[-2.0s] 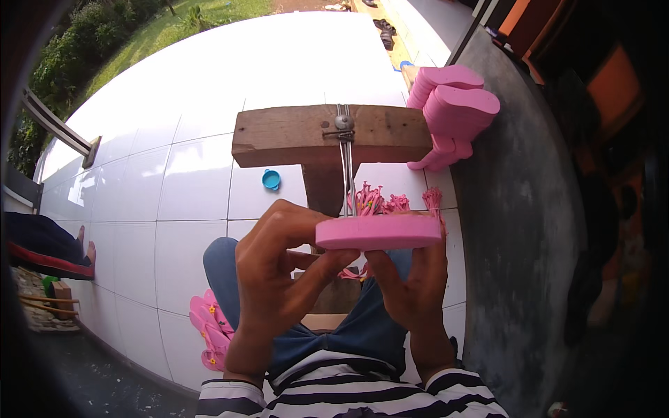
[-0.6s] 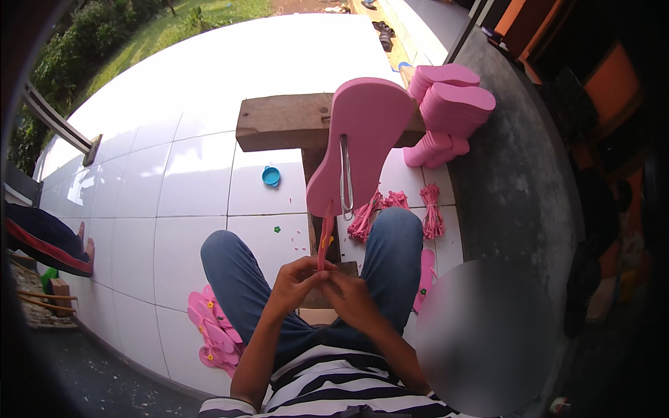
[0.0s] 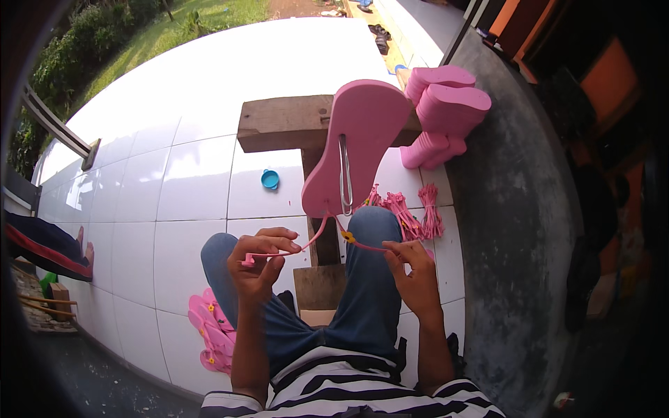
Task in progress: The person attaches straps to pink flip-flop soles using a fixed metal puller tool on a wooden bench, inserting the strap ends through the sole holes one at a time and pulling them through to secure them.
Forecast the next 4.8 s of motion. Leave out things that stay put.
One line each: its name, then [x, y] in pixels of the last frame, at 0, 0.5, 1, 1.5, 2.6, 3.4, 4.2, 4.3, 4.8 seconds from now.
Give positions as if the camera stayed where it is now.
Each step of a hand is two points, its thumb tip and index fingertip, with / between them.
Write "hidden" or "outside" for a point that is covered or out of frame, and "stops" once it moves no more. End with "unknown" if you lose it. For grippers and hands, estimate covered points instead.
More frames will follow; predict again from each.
pink flip-flop with yellow flower: [355, 143] [355, 143] [354, 141] [370, 159] [348, 272] [327, 244] [333, 241] [333, 243] [325, 122]
pink strap with yellow flower: [340, 232] [340, 243] [343, 241] [340, 246] [345, 327] [333, 323] hidden hidden hidden
left hand: [286, 256]/[274, 251] [334, 263]/[341, 256] [341, 105]/[329, 85] [359, 162]/[350, 143] [336, 250]/[342, 241] [317, 242]/[316, 227] [344, 251]/[312, 233] [350, 246]/[310, 221] [337, 138]/[289, 96]
right hand: [392, 253]/[392, 239] [361, 264]/[355, 249] [352, 220]/[358, 209] [353, 207]/[351, 194] [341, 271]/[378, 234] [328, 293]/[339, 284] [358, 238]/[376, 222] [359, 239]/[377, 223] [349, 163]/[362, 162]

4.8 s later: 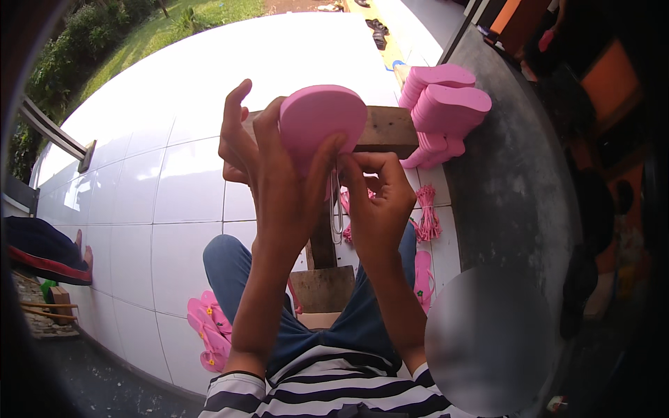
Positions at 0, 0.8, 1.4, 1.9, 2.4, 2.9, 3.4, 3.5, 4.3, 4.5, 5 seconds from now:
pink flip-flop with yellow flower: [319, 134] [319, 157] [318, 156] [328, 178] [328, 215] [308, 285] [294, 296] [281, 289] [329, 283] [314, 282] [297, 255]
pink strap with yellow flower: hidden [329, 262] [329, 253] [322, 249] [336, 289] [323, 341] [327, 334] [322, 317] [331, 264] [316, 258] [296, 250]
pink flip-flop with green flower: [422, 279] [422, 279] [422, 279] [422, 279] [422, 279] [422, 279] [425, 286] [426, 286] [427, 290] [433, 289] [341, 302]
left hand: [331, 155]/[279, 113] [344, 276]/[347, 265] [307, 143]/[280, 104] [320, 179]/[309, 154] [324, 225]/[300, 203] [305, 284]/[285, 263] [282, 267]/[274, 255] [262, 261]/[258, 250] [305, 321]/[306, 300] [302, 326]/[306, 299] [302, 313]/[287, 291]
right hand: [343, 180]/[356, 178] [384, 257]/[374, 255] [359, 240]/[346, 255] [356, 216]/[332, 222] [355, 220]/[337, 203] [324, 303]/[333, 272] [319, 300]/[318, 281] [321, 309]/[319, 290] [408, 307]/[429, 302] [417, 300]/[430, 297] [366, 353]/[395, 307]

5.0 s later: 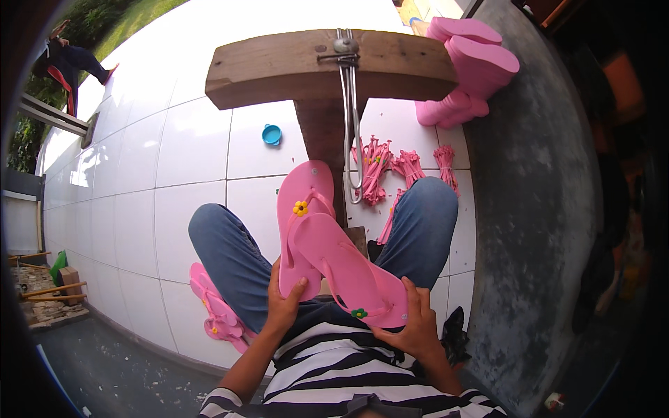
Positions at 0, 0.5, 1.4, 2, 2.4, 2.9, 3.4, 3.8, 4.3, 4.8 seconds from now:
pink flip-flop with yellow flower: [303, 214] [307, 220] [186, 217] [220, 236] hidden hidden hidden hidden hidden hidden
pink strap with yellow flower: [301, 209] [294, 216] [169, 212] hidden hidden hidden hidden hidden hidden hidden
pink flip-flop with green flower: [350, 272] [299, 235] [174, 215] [214, 225] hidden hidden hidden hidden hidden hidden
pink flip-flop sole: [465, 29] [465, 29] [465, 29] [465, 29] [465, 29] [467, 27] [479, 26] [527, 106] [335, 275] [345, 232]
left hand: [306, 281]/[291, 255] [308, 293]/[293, 261] [192, 241]/[188, 233] [233, 261]/[221, 256] [207, 246]/[206, 239] [274, 222]/[278, 207] [275, 221]/[279, 214] [339, 284]/[334, 216] [338, 297]/[318, 267] [350, 273]/[319, 253]
right hand: [375, 328]/[410, 278] [309, 297]/[348, 239] [307, 262]/[315, 221] [360, 250]/[359, 229] [459, 179]/[455, 176] [444, 37]/[456, 22] [455, 15]/[460, 14] [475, 207]/[501, 191] [383, 328]/[388, 318] [362, 247]/[378, 225]

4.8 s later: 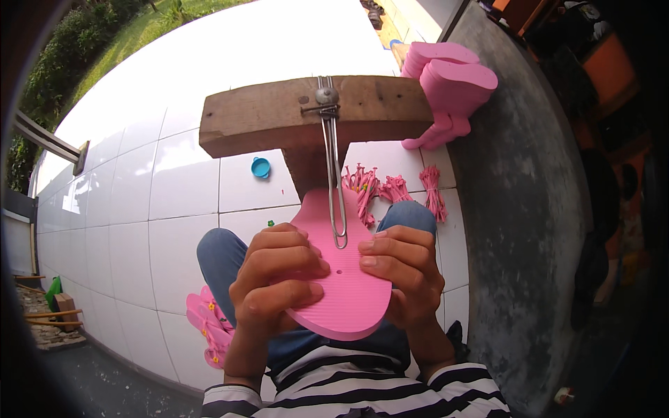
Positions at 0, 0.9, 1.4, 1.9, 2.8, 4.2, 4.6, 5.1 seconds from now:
pink flip-flop sole: [337, 266] [313, 129] [311, 130] [314, 140] [314, 140] [314, 140] [292, 96] [297, 93]
pink flip-flop sole: [463, 74] [463, 74] [473, 74] [464, 66] [363, 294] [332, 138] [314, 142] [316, 141]
left hand: [343, 304]/[314, 288] [318, 123]/[242, 61] [346, 165]/[280, 122] [358, 259]/[339, 233] [365, 333]/[367, 318] [325, 148]/[228, 103] [313, 193]/[280, 159] [304, 200]/[288, 168]
right hand: [353, 279]/[365, 260] [349, 146]/[379, 139] [450, 71]/[457, 73] [430, 73]/[439, 67] [366, 333]/[391, 317] [341, 164]/[408, 145] [325, 196]/[336, 172] [336, 207]/[350, 180]

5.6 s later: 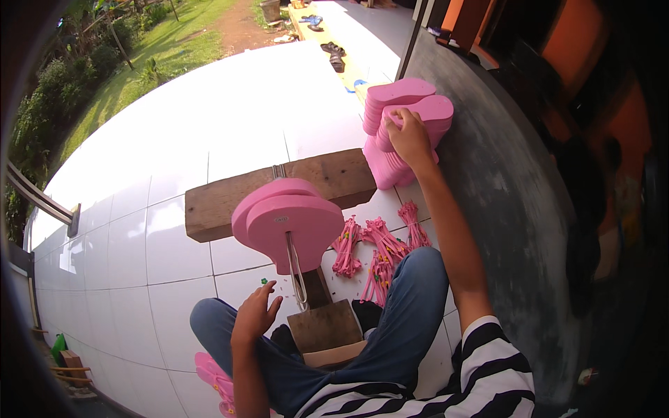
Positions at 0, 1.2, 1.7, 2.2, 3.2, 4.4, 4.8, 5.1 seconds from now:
small blue cup: hidden hidden [270, 255] [272, 283] [298, 297] [263, 283] stops
left hand: [280, 299]/[272, 285] [265, 231]/[244, 222] [276, 261]/[257, 254] [284, 290]/[258, 284] [308, 311]/[281, 290] [275, 288]/[251, 283] [233, 269]/[216, 258] [194, 264]/[173, 239]
right hand: [387, 119]/[394, 113] [388, 237]/[391, 229] [378, 255]/[385, 251] [351, 287]/[351, 275] [329, 315]/[309, 299] [350, 299]/[314, 263] [336, 283]/[299, 264] [329, 290]/[298, 274]

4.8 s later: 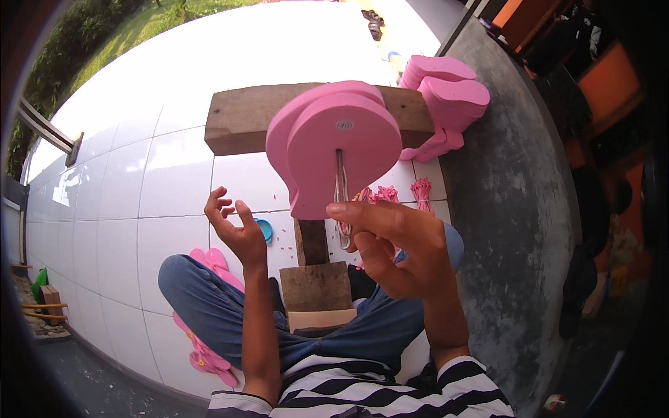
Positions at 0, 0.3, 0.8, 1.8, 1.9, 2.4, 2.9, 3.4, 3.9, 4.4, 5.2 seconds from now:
pink flip-flop strap: hidden hidden hidden hidden hidden hidden [479, 253] [421, 261] [427, 321] [357, 233] [358, 234]
pink flip-flop strap: hidden hidden hidden hidden hidden hidden [477, 261] [397, 270] [326, 353] [310, 287] [331, 308]
left hand: [239, 203]/[223, 189] [207, 176]/[190, 141] [305, 132]/[311, 90] [298, 136]/[297, 100] [299, 132]/[299, 95] [282, 141]/[288, 96] [248, 151]/[250, 118] [413, 289]/[409, 268] [315, 343]/[301, 349] [335, 300]/[340, 292] [311, 143]/[324, 95]
right hand: [372, 227]/[342, 192] [361, 235]/[338, 205] [371, 253]/[359, 234] [469, 218]/[464, 217] [437, 225]/[436, 226] [390, 247]/[398, 242] [503, 251]/[503, 242] [424, 272]/[413, 264] [422, 339]/[417, 340] [371, 244]/[369, 230] [348, 241]/[354, 234]

